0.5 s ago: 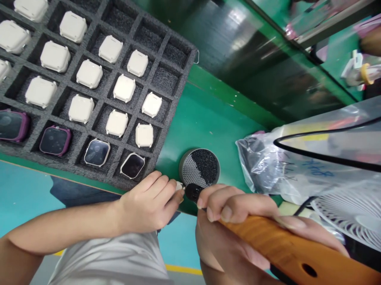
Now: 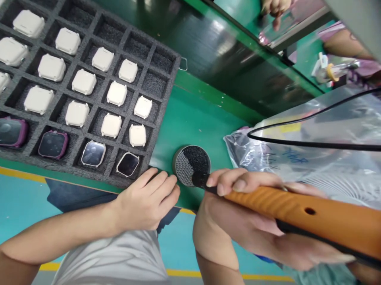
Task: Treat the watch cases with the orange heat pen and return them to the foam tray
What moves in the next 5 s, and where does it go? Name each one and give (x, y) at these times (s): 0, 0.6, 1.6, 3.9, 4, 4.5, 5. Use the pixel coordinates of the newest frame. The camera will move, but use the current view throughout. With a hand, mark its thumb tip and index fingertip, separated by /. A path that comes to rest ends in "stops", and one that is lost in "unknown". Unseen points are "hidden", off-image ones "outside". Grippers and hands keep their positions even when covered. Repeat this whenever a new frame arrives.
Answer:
orange heat pen: (292, 211) (282, 202) (271, 223) (327, 216) (325, 214) (298, 237) (273, 233)
cream watch case: (2, 82) hidden hidden hidden (163, 185) (168, 189) (170, 189)
right hand: (369, 259)/(293, 190) (335, 238)/(277, 180) (349, 277)/(267, 198) (326, 237)/(284, 181) (324, 234)/(280, 181) unknown

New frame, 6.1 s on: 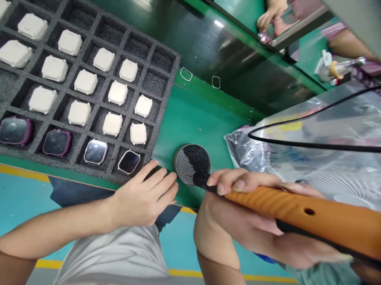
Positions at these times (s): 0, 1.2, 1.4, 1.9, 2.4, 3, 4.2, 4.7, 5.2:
orange heat pen: (292, 211) (284, 220) (283, 221) (263, 211) (257, 213) (295, 200) (278, 216) (257, 215) (264, 205)
left hand: (171, 199)/(176, 184) (172, 195)/(174, 184) (175, 197)/(174, 184) (176, 195)/(175, 184) (176, 194)/(174, 184) (168, 196)/(175, 185) (168, 191)/(175, 184) (167, 190)/(176, 184) (171, 189)/(175, 183)

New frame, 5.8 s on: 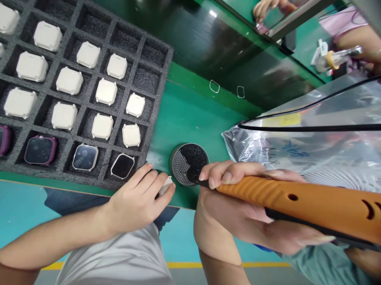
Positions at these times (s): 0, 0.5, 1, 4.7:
orange heat pen: (289, 199) (285, 199) (293, 210) (302, 221)
right hand: outside/(276, 175) (333, 230)/(272, 176) (379, 264)/(293, 188) outside/(303, 195)

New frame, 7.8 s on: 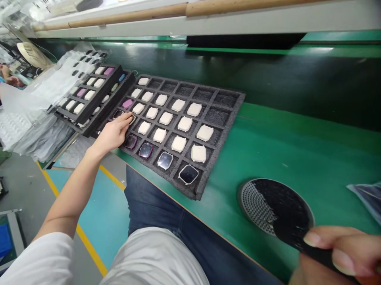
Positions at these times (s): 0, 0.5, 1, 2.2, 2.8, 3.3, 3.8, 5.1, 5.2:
orange heat pen: hidden hidden hidden outside (375, 268) (333, 250) outside outside outside
cream watch case: (144, 127) (145, 127) (180, 158) (228, 217) (230, 217) (230, 215) (229, 218) stops
left hand: (129, 125)/(136, 120) (151, 127)/(144, 121) (180, 159)/(183, 150) (227, 224)/(234, 221) (227, 225)/(233, 219) (228, 219)/(231, 219) (224, 228)/(239, 221) (229, 229)/(232, 223) (229, 228)/(232, 223)

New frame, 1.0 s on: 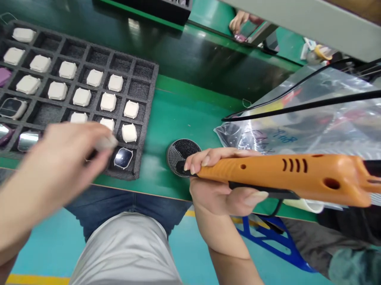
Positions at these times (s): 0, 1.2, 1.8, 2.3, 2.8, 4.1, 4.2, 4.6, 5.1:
orange heat pen: (274, 173) (233, 183) (219, 178) (204, 179) (239, 173) (228, 184) (223, 183) (205, 181) (245, 183)
cream watch case: (105, 144) (161, 177) (162, 176) (161, 175) (161, 178) (163, 178) (163, 178) (162, 177) (163, 181)
left hand: (104, 145)/(105, 134) (161, 183)/(164, 179) (161, 184)/(164, 177) (160, 180)/(162, 178) (159, 188)/(167, 177) (162, 186)/(164, 181) (162, 185)/(164, 181) (161, 183)/(164, 179) (162, 193)/(166, 180)
right hand: (264, 193)/(239, 155) (308, 231)/(232, 160) (281, 213)/(218, 159) (269, 211)/(196, 160) (287, 195)/(239, 156) (286, 230)/(224, 167) (265, 219)/(218, 166) (259, 218)/(203, 167) (318, 214)/(239, 160)

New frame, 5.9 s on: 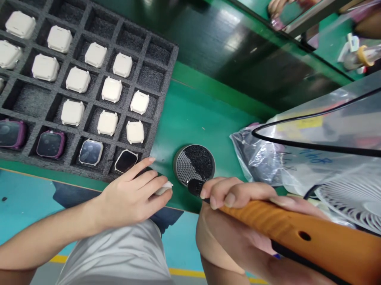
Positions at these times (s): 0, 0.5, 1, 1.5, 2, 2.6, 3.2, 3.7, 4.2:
orange heat pen: (289, 228) (285, 232) (287, 251) (271, 243) (255, 238) (313, 231) (292, 212) (299, 233) (277, 237)
right hand: outside/(284, 203) outside/(283, 208) (300, 284)/(296, 231) outside/(273, 219) unknown

